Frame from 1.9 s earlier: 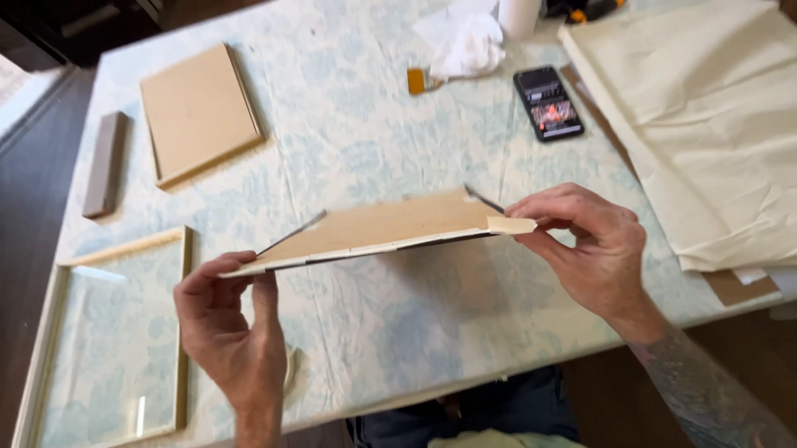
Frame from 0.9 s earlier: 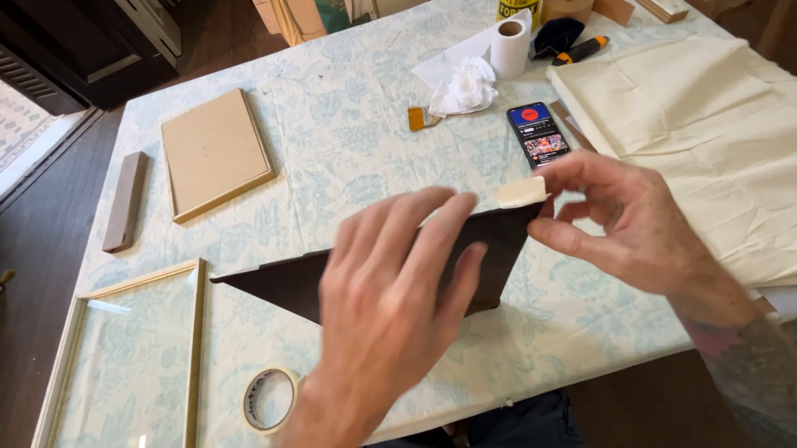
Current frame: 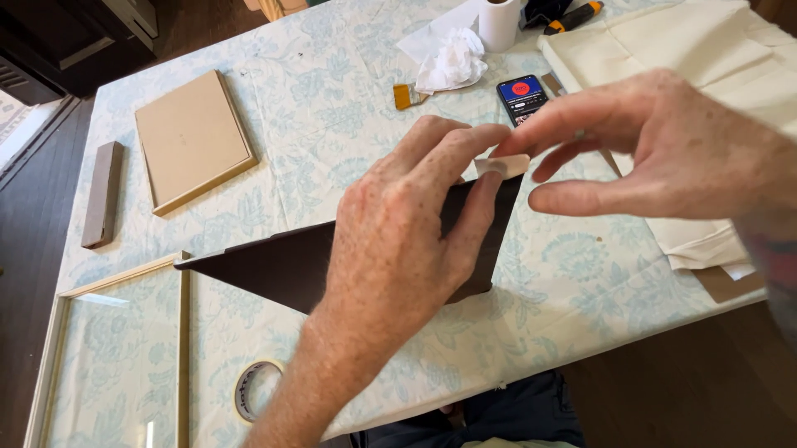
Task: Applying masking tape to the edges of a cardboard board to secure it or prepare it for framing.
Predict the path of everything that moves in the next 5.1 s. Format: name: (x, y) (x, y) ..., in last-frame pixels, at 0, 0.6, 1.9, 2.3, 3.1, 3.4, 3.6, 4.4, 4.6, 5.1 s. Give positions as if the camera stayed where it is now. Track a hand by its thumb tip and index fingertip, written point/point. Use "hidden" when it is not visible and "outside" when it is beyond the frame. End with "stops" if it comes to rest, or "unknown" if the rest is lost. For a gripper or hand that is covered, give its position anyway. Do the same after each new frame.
brown backing board with dark covering: (392, 259) (417, 261) (421, 270) (422, 272) (421, 274) (423, 273) (421, 274) (414, 282) (415, 282) (405, 235)
left hand: (500, 170)/(503, 137) (514, 155)/(521, 162) (506, 158)/(515, 167) (515, 162)/(520, 167) (503, 163)/(516, 166) (513, 156)/(516, 168) (511, 158)/(515, 140) (507, 169)/(519, 134) (501, 169)/(520, 134) (386, 235)/(374, 245)
right hand: (535, 206)/(495, 153) (518, 173)/(505, 156) (516, 162)/(500, 153) (515, 165)/(499, 153) (520, 167)/(500, 151) (521, 165)/(501, 153) (521, 167)/(501, 151) (504, 174)/(501, 168) (504, 174)/(501, 168) (533, 201)/(523, 162)

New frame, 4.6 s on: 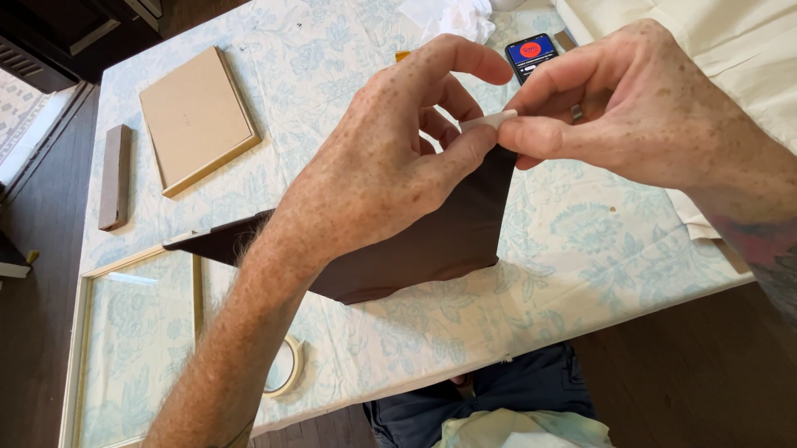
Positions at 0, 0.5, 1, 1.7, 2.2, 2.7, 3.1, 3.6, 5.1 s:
brown backing board with dark covering: (405, 251) (396, 204) (406, 236) (414, 236) stops
left hand: (489, 127)/(511, 86) (376, 204)/(365, 215) (428, 298)/(430, 287) (485, 338)/(469, 309) (510, 315)/(504, 314) (505, 311)/(501, 314) (502, 309)/(494, 317) (504, 310)/(499, 303) (497, 334)/(494, 313)
right hand: (499, 135)/(497, 129) (531, 162)/(518, 120) (523, 302)/(510, 279) (530, 329)/(517, 293) (516, 305)/(516, 303) (511, 302)/(511, 301) (513, 308)/(508, 299) (515, 309)/(511, 297) (511, 307)/(516, 303)

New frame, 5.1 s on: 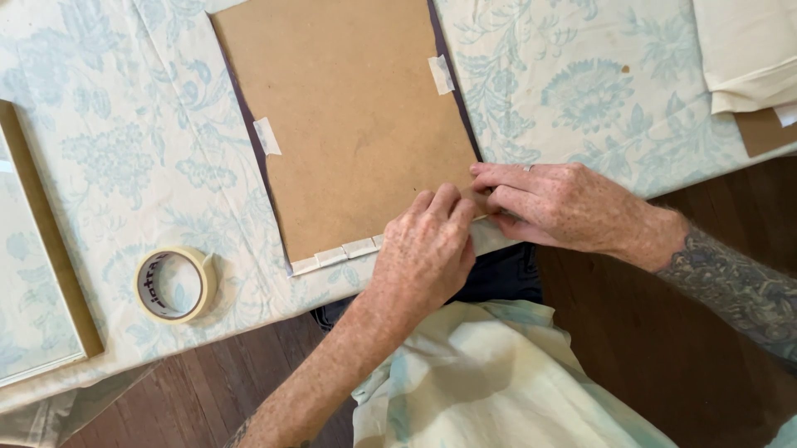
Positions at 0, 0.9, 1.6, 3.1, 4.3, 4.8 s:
left hand: (464, 240)/(463, 217) (473, 212)/(460, 213) (477, 216)/(464, 204) (461, 207)/(455, 201) stops
right hand: (488, 213)/(495, 208) (485, 205)/(497, 202) (482, 206)/(496, 206) (522, 207)/(514, 192) (529, 172)/(502, 193) (501, 214)/(487, 209)

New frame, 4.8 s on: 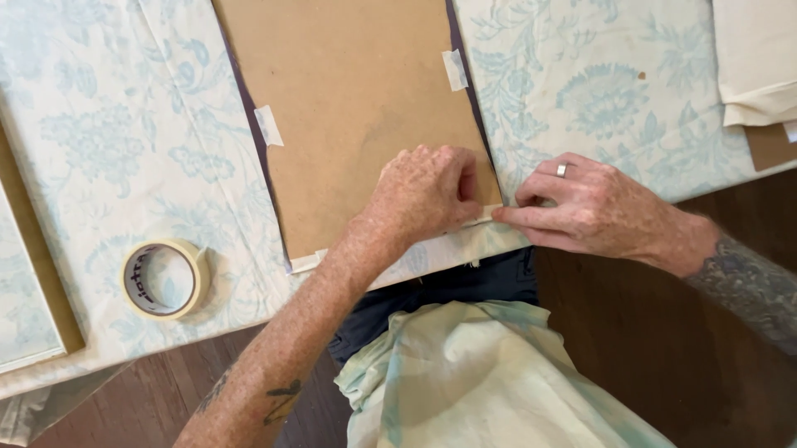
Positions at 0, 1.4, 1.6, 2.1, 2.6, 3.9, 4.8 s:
brown backing board with dark covering: (361, 109) (365, 117) (365, 127) outside outside (368, 135) (375, 136)
left hand: (466, 206)/(464, 201) (284, 265)/(261, 233) (241, 269)/(233, 229) outside outside (422, 257)/(426, 260) (450, 318)/(432, 274)
right hand: (514, 218)/(501, 213) (550, 198)/(532, 173) (570, 192)/(539, 168) outside outside (491, 43)/(465, 20) outside

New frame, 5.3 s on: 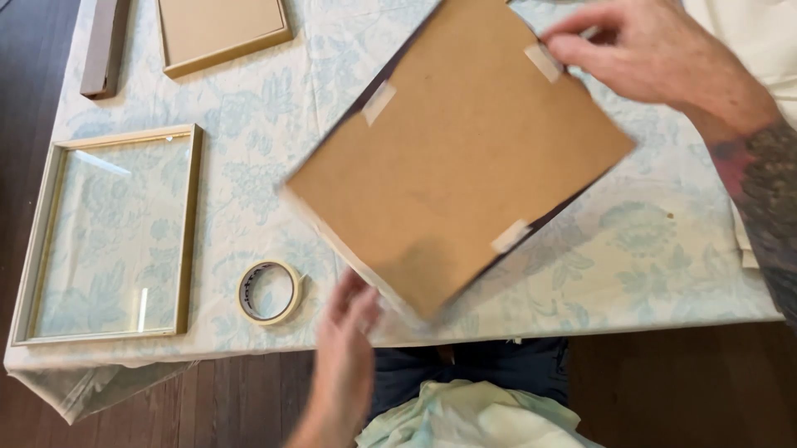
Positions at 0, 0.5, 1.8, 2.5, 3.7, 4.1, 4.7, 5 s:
brown backing board with dark covering: (455, 156) (461, 163) (441, 198) stops
left hand: (376, 294)/(366, 259) (373, 68)/(375, 56) (467, 309)/(468, 285) (430, 314)/(420, 273) (400, 234)/(375, 193) (403, 167)/(378, 125) (417, 132)/(390, 98) (417, 136)/(391, 95)
right hand: (559, 45)/(545, 49) (567, 294)/(542, 253) (556, 301)/(553, 269) (549, 284)/(545, 249) (475, 249)/(466, 231) (476, 251)/(466, 231) (476, 249)/(467, 231) (480, 206)/(472, 184)

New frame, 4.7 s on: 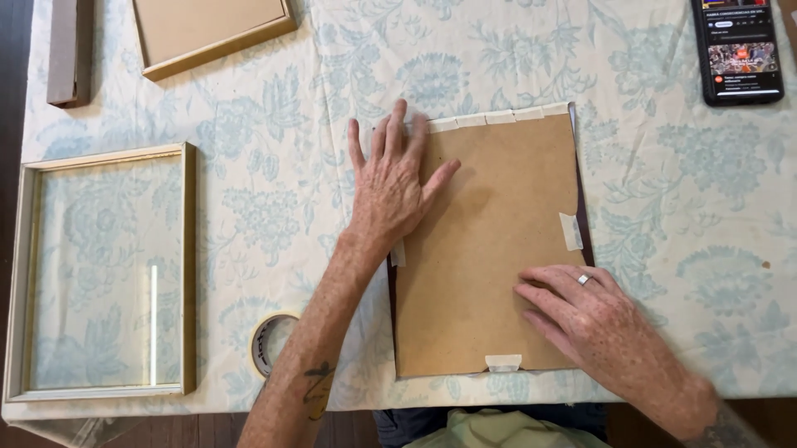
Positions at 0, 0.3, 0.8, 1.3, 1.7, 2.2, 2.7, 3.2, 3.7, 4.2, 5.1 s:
roll of masking tape: (278, 345) (278, 345) (278, 345) (278, 345) (278, 345) (289, 352) (290, 349) (312, 357) (325, 355) (312, 354) (289, 352)
short strip of masking tape: hidden hidden hidden hidden hidden hidden hidden (357, 370) (364, 359) (331, 372) outside
left hand: (456, 163)/(422, 117) (456, 166)/(423, 115) (482, 156)/(464, 106) (513, 152)/(498, 124) (521, 149)/(509, 113) (308, 373)/(278, 343) (311, 389)/(305, 363) (344, 378)/(348, 354) (362, 367)/(365, 356) (327, 382)/(331, 370) (357, 352)/(339, 325)
right hand: (528, 311)/(518, 291) (535, 260)/(526, 234) (569, 160)/(554, 123) (540, 120)/(516, 109) (634, 140)/(597, 122) (420, 348)/(401, 316) (315, 365)/(300, 346) (370, 373)/(360, 350) (367, 363)/(361, 354) (332, 394)/(334, 370) outside/(561, 442)

